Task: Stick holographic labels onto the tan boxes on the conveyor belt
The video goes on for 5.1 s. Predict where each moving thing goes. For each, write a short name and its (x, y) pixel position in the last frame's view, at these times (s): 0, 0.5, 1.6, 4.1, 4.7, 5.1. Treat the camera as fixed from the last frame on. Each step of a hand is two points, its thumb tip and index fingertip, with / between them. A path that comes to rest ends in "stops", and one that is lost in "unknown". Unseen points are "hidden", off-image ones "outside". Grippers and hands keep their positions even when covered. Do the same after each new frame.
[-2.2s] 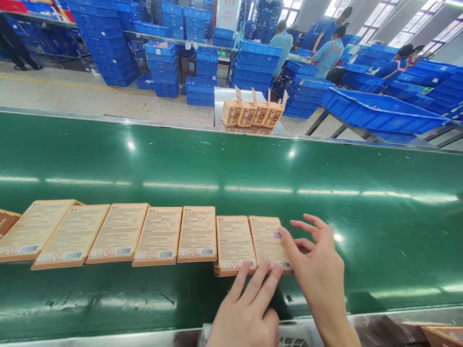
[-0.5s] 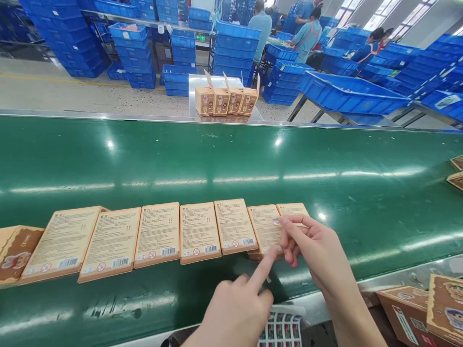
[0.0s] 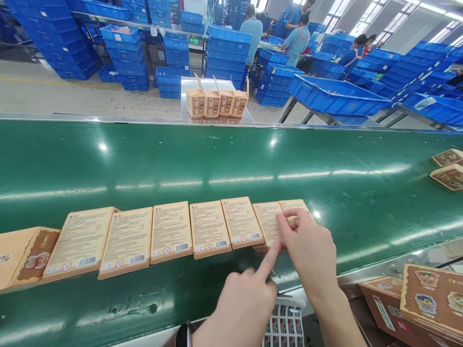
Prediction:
holographic label sheet: (284, 327) (281, 322) (258, 315) (175, 337) outside (215, 313)
small holographic label: (279, 216) (293, 214) hidden hidden hidden hidden
left hand: (257, 302)/(259, 303) (277, 304)/(272, 292) (250, 274)/(250, 280) outside/(144, 346) (195, 321)/(201, 331) (191, 305)/(198, 316)
right hand: (279, 213)/(281, 219) (287, 274)/(281, 265) (289, 200)/(292, 206) (170, 242)/(169, 208) (215, 313)/(202, 317) unknown

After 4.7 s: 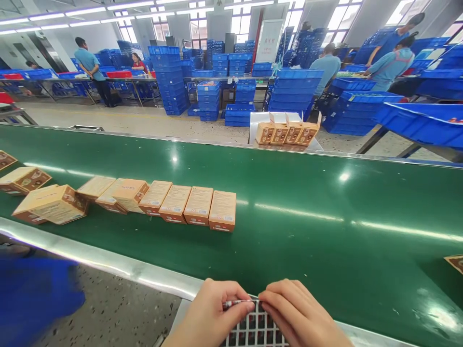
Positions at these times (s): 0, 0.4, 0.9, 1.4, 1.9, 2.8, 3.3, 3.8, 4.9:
holographic label sheet: (255, 328) (267, 312) (248, 305) (263, 312) (284, 316) (272, 316) (299, 319) (300, 322) (265, 328)
tan printed box: (223, 210) (223, 210) (223, 210) (262, 215) (281, 218) (419, 230) stops
tan printed box: (198, 205) (198, 205) (198, 205) (198, 205) (198, 205) (198, 205) (198, 205) (312, 224) (443, 221)
tan box with logo side: (131, 195) (131, 195) (131, 195) (131, 195) (131, 195) (131, 195) (131, 195) (131, 195) (260, 219)
small holographic label: hidden hidden (259, 207) (269, 208) (286, 211) hidden hidden hidden hidden
small holographic label: hidden hidden hidden hidden hidden hidden (309, 212) (319, 216) hidden
left hand: (251, 304)/(253, 319) (245, 292)/(249, 306) (246, 265)/(247, 273) (260, 271)/(260, 279) (280, 285)/(280, 294) (262, 275)/(255, 284) (291, 274)/(292, 282) (302, 275)/(298, 283) (274, 330)/(270, 334)

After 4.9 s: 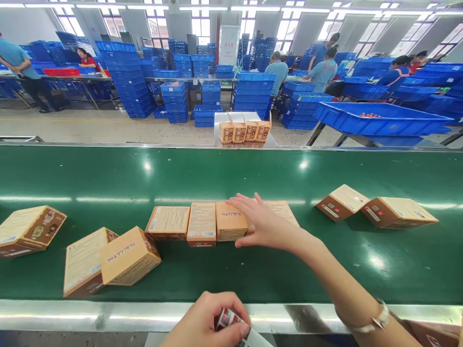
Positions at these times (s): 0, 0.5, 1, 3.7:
holographic label sheet: (239, 330) (227, 325) (174, 343) (202, 244)
tan box with logo side: (231, 220) (239, 210) (239, 210) hidden
left hand: (246, 330)/(244, 334) (239, 325)/(235, 330) (185, 325)/(182, 337) (175, 214)/(178, 219)
right hand: (237, 244)/(225, 204) (281, 200)/(290, 187) unknown

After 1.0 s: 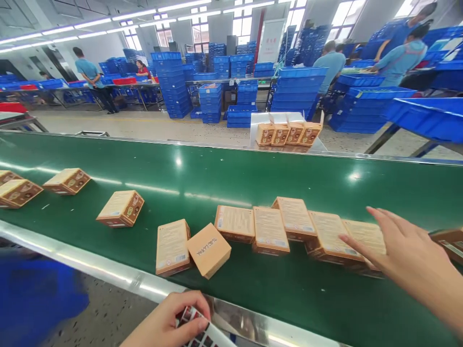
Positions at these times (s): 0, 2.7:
holographic label sheet: (199, 330) (231, 243)
left hand: (210, 317)/(206, 327) (208, 208)/(209, 214)

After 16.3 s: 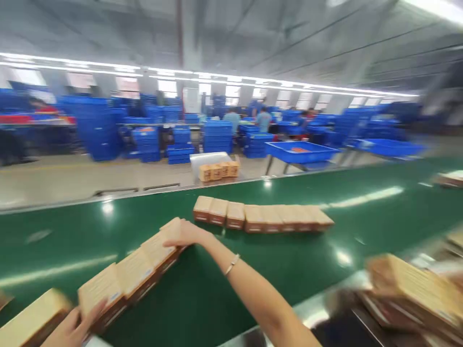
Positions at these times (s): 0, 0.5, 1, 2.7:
bunch of four tan boxes: hidden (227, 240) outside hidden
row of eight tan boxes: (260, 216) (260, 216) (260, 216) (281, 223)

